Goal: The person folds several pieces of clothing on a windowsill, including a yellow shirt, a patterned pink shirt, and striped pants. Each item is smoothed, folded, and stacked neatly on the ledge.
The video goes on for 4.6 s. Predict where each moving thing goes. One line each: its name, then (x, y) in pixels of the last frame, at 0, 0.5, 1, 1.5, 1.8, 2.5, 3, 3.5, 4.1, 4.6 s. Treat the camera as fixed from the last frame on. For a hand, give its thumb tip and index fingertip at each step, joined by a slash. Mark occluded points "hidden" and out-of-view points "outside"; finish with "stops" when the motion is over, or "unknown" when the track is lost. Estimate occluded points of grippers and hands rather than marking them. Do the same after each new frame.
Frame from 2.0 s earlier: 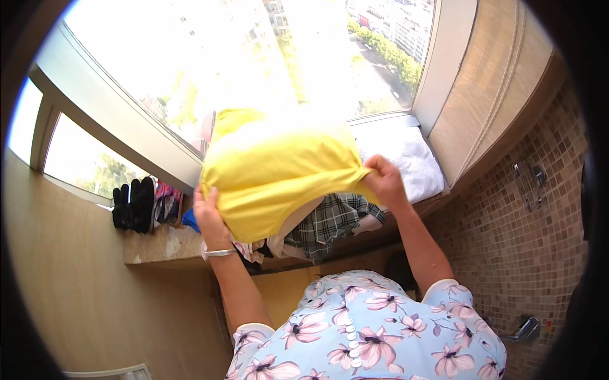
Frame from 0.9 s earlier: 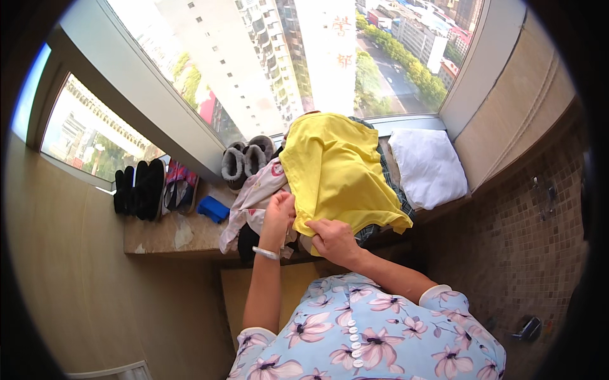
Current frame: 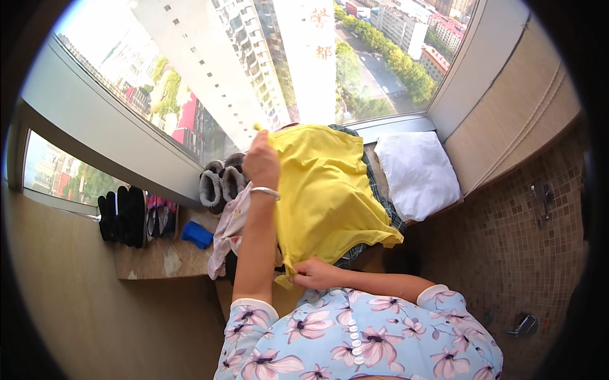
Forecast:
yellow shirt: (324, 193) (334, 192) (332, 186) (332, 185) (335, 188) (333, 201) (329, 205) (328, 190) (324, 192) (320, 185)
left hand: (267, 145)/(266, 132) (300, 155)/(294, 140) (294, 147)/(291, 133) (291, 136)/(289, 132) (304, 154)/(297, 138) (359, 164)/(352, 158) (353, 154)/(345, 150) (331, 134)/(335, 135) (321, 147)/(317, 138) (343, 219)/(350, 197)
right hand: (291, 281)/(299, 281) (318, 286)/(323, 286) (316, 229)/(326, 228) (314, 219)/(323, 218) (314, 223)/(322, 225) (358, 192)/(364, 192) (354, 193)/(362, 193) (355, 204)/(362, 197) (333, 249)/(333, 225) (333, 262)/(334, 241)

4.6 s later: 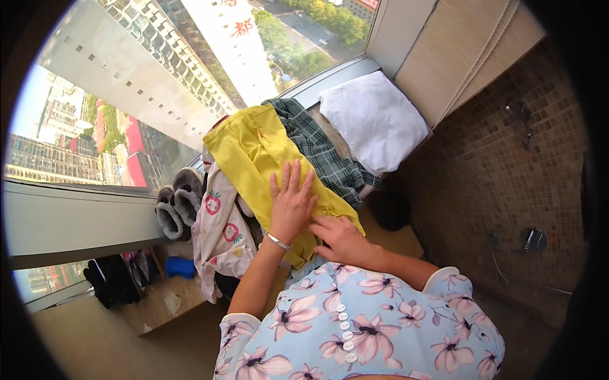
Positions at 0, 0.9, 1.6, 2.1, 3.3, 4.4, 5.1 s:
yellow shirt: (274, 173) (277, 176) (271, 176) (274, 178) (277, 181) (277, 197) (303, 222)
left hand: (313, 198)/(311, 174) (312, 245)/(320, 225) (310, 227)/(302, 217) (286, 238)/(288, 233) (214, 145)/(204, 142) (225, 206)/(218, 199) (298, 272)/(295, 267)
right hand: (319, 247)/(312, 226) (332, 241)/(328, 232) (321, 211)/(321, 201) (322, 254)/(311, 242) (259, 117)/(260, 108) (301, 163)/(299, 154) (344, 236)/(339, 233)

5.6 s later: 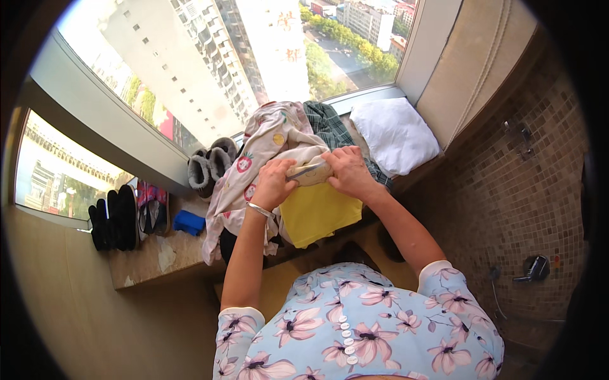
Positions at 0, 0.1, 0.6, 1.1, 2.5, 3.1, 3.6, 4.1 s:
yellow shirt: (319, 204) (320, 206) (360, 189) (420, 77) (393, 132) (397, 127) (391, 129) (395, 132)
left hand: (293, 183)/(292, 168) (291, 185)/(290, 175) (327, 184)/(327, 176) (393, 88)/(397, 79) (362, 128)/(355, 131) (393, 143)/(385, 123) (403, 161)/(388, 137) (394, 170)/(382, 157)
right hand: (331, 175)/(327, 163) (333, 177)/(332, 171) (379, 182)/(379, 175) (434, 88)/(434, 81) (391, 130)/(394, 114) (395, 131)/(397, 115) (400, 134)/(406, 119) (385, 143)/(381, 131)

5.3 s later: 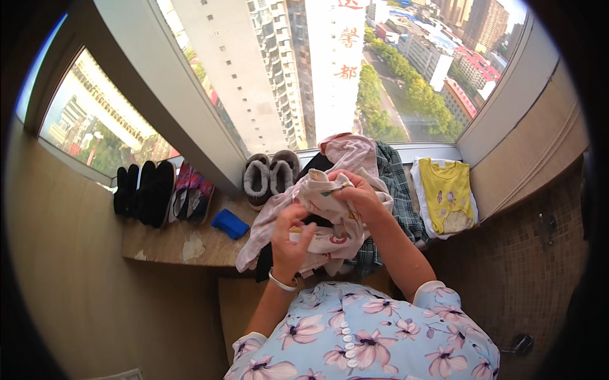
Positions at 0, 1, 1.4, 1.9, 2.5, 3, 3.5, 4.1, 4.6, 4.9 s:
pale pink fruit-print shirt: (328, 214) (332, 235) (328, 228) (321, 241) (323, 245) (321, 244) (320, 232) (317, 224) (321, 228) (321, 230)
left hand: (315, 232)/(309, 218) (312, 235)/(311, 230) (302, 220)/(304, 220) (307, 222)/(313, 221) (306, 245)/(312, 242) (306, 225)/(307, 225) (234, 227)/(237, 225) (256, 202)/(258, 207) (276, 210)/(274, 214) (279, 213)/(278, 217)
right hand: (333, 194)/(325, 181) (359, 199)/(358, 194) (365, 193)/(362, 189) (348, 204)/(352, 209) (337, 219)/(331, 222) (346, 227)/(337, 223) (393, 195)/(387, 193) (368, 182)/(365, 183) (366, 186)/(365, 187) (363, 191)/(363, 194)

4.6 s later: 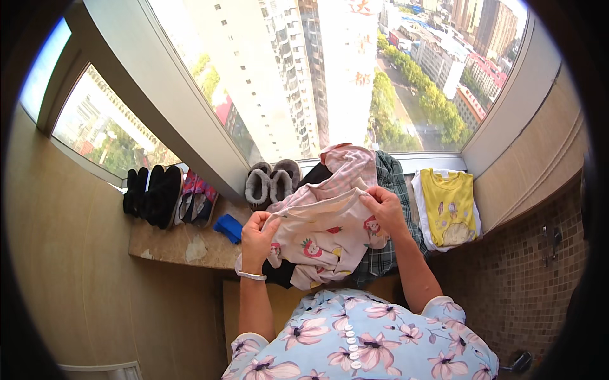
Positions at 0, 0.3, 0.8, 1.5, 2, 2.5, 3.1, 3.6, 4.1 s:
pale pink fruit-print shirt: (320, 236) (320, 238) (321, 236) (318, 238) (317, 234) (342, 249) (375, 235) (328, 192) (340, 221)
left hand: (273, 217)/(271, 220) (276, 220)/(275, 224) (269, 217)/(269, 222) (269, 208)/(268, 214) (256, 207)/(256, 212) (324, 266)/(314, 238) (345, 254)/(342, 231) (266, 216)/(259, 202) (316, 250)/(312, 244)
right hand: (362, 196)/(362, 197) (359, 202)/(360, 204) (365, 196)/(364, 198) (351, 201)/(351, 207) (361, 195)/(361, 195) (362, 231)/(362, 225) (405, 213)/(406, 209) (421, 153)/(416, 146) (416, 212)/(407, 209)

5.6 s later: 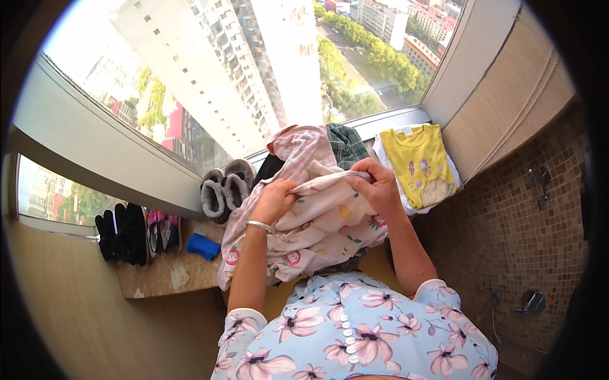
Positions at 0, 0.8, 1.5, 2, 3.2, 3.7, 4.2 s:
pale pink fruit-print shirt: (319, 223) (341, 210) (323, 215) (309, 222) (296, 212) (302, 214) (296, 202)
left hand: (289, 192)/(291, 185) (335, 179)/(335, 167) (369, 256)/(369, 250) (268, 233)/(265, 224) (215, 198)/(213, 200) (252, 198)/(248, 194) (223, 186)/(217, 178)
right hand: (349, 178)/(351, 174) (378, 172)/(385, 167) (402, 229)/(406, 229) (339, 212)/(331, 208) (333, 143)/(335, 141) (315, 152)/(309, 145) (323, 129)/(323, 124)

